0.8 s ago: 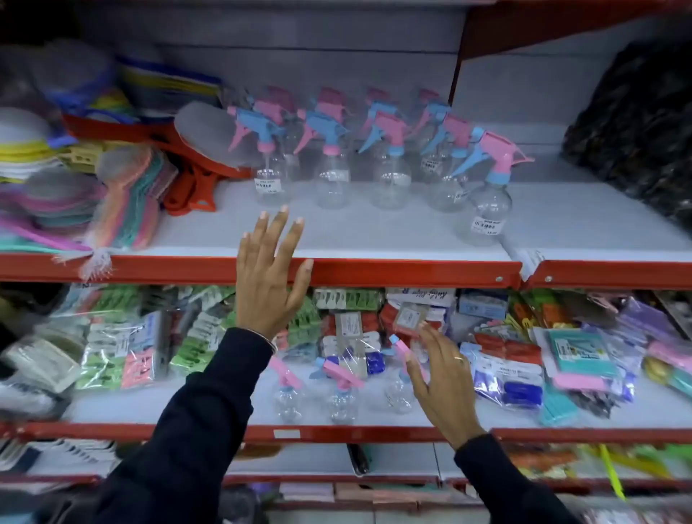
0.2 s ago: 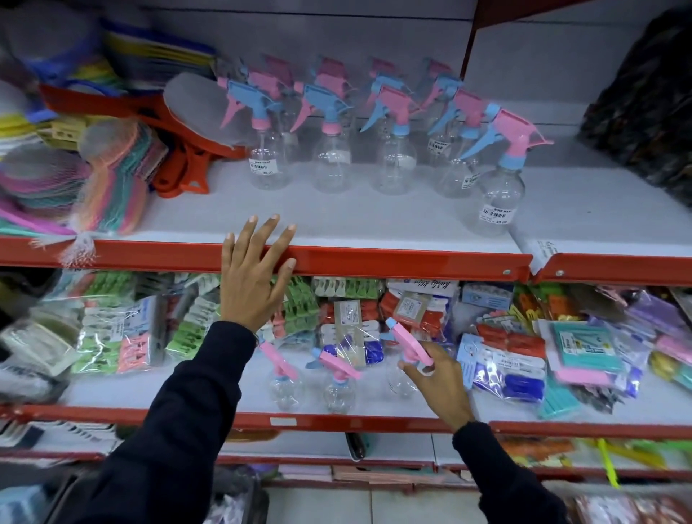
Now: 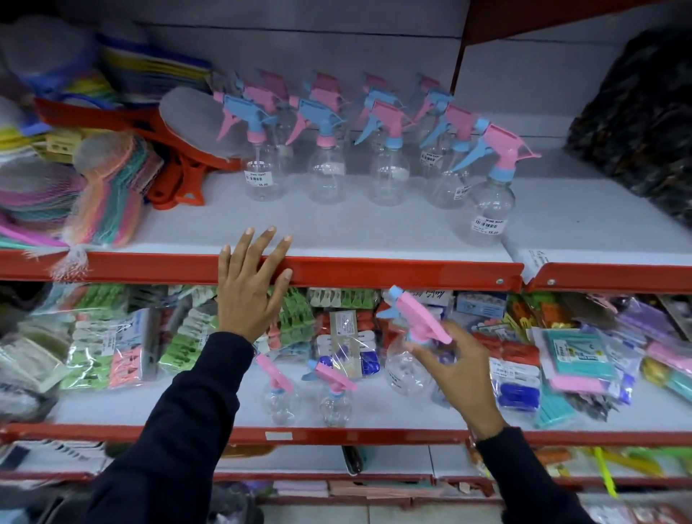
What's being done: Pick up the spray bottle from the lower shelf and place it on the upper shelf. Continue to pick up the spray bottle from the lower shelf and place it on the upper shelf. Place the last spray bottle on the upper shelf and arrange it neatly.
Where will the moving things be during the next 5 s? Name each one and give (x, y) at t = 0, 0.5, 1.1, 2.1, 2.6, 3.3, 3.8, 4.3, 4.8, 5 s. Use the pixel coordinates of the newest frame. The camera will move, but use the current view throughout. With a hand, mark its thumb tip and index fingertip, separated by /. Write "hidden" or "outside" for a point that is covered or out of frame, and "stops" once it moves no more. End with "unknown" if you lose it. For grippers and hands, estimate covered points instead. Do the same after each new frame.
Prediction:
clear spray bottle with pink head and blue trigger: (411, 346) (422, 179) (394, 184) stops
clear spray bottle with pink head and blue trigger: (336, 398) (336, 398) (336, 398) (330, 396) (333, 306) (306, 183) stops
clear spray bottle with pink head and blue trigger: (280, 394) (280, 394) (280, 394) (280, 394) (280, 394) (280, 394) (280, 394) (280, 394) (277, 370) (270, 314)
left hand: (286, 267)/(285, 237) (289, 271)/(287, 243) (286, 266)/(285, 237) (242, 265)/(239, 233) (241, 264)/(238, 233) (242, 264)/(239, 233) (241, 265)/(239, 232) (204, 266)/(204, 233) stops
right hand: (408, 347)/(418, 331) (419, 160)/(442, 158) (394, 172)/(406, 167) (328, 401)/(335, 375) (335, 303)/(352, 282) (298, 166)/(321, 162) (306, 168)/(325, 158) (247, 374)/(277, 341) (263, 374)/(266, 362) (249, 316)/(259, 299)

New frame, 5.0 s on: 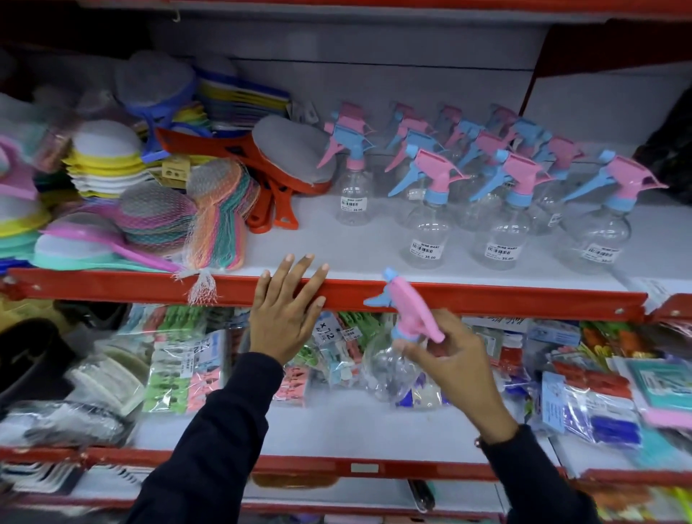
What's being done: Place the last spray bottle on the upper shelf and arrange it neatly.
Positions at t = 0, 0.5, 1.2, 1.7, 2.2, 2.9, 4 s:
clear spray bottle with pink head and blue trigger: (431, 211) (431, 211) (431, 211) (431, 211) (431, 211) (437, 213) (465, 212)
clear spray bottle with pink head and blue trigger: (398, 341) (366, 199) (350, 207) (353, 209) stops
left hand: (319, 291)/(319, 259) (318, 293)/(319, 258) (319, 295)/(321, 261) (332, 239)/(316, 210) (337, 247)/(328, 220) (433, 250)/(421, 217) (574, 245)/(562, 208)
right hand: (398, 346)/(405, 328) (357, 181)/(374, 179) (350, 195)/(366, 184) (369, 221)/(384, 214) (382, 229)/(376, 232) (466, 222)/(452, 215) (650, 234)/(639, 215)

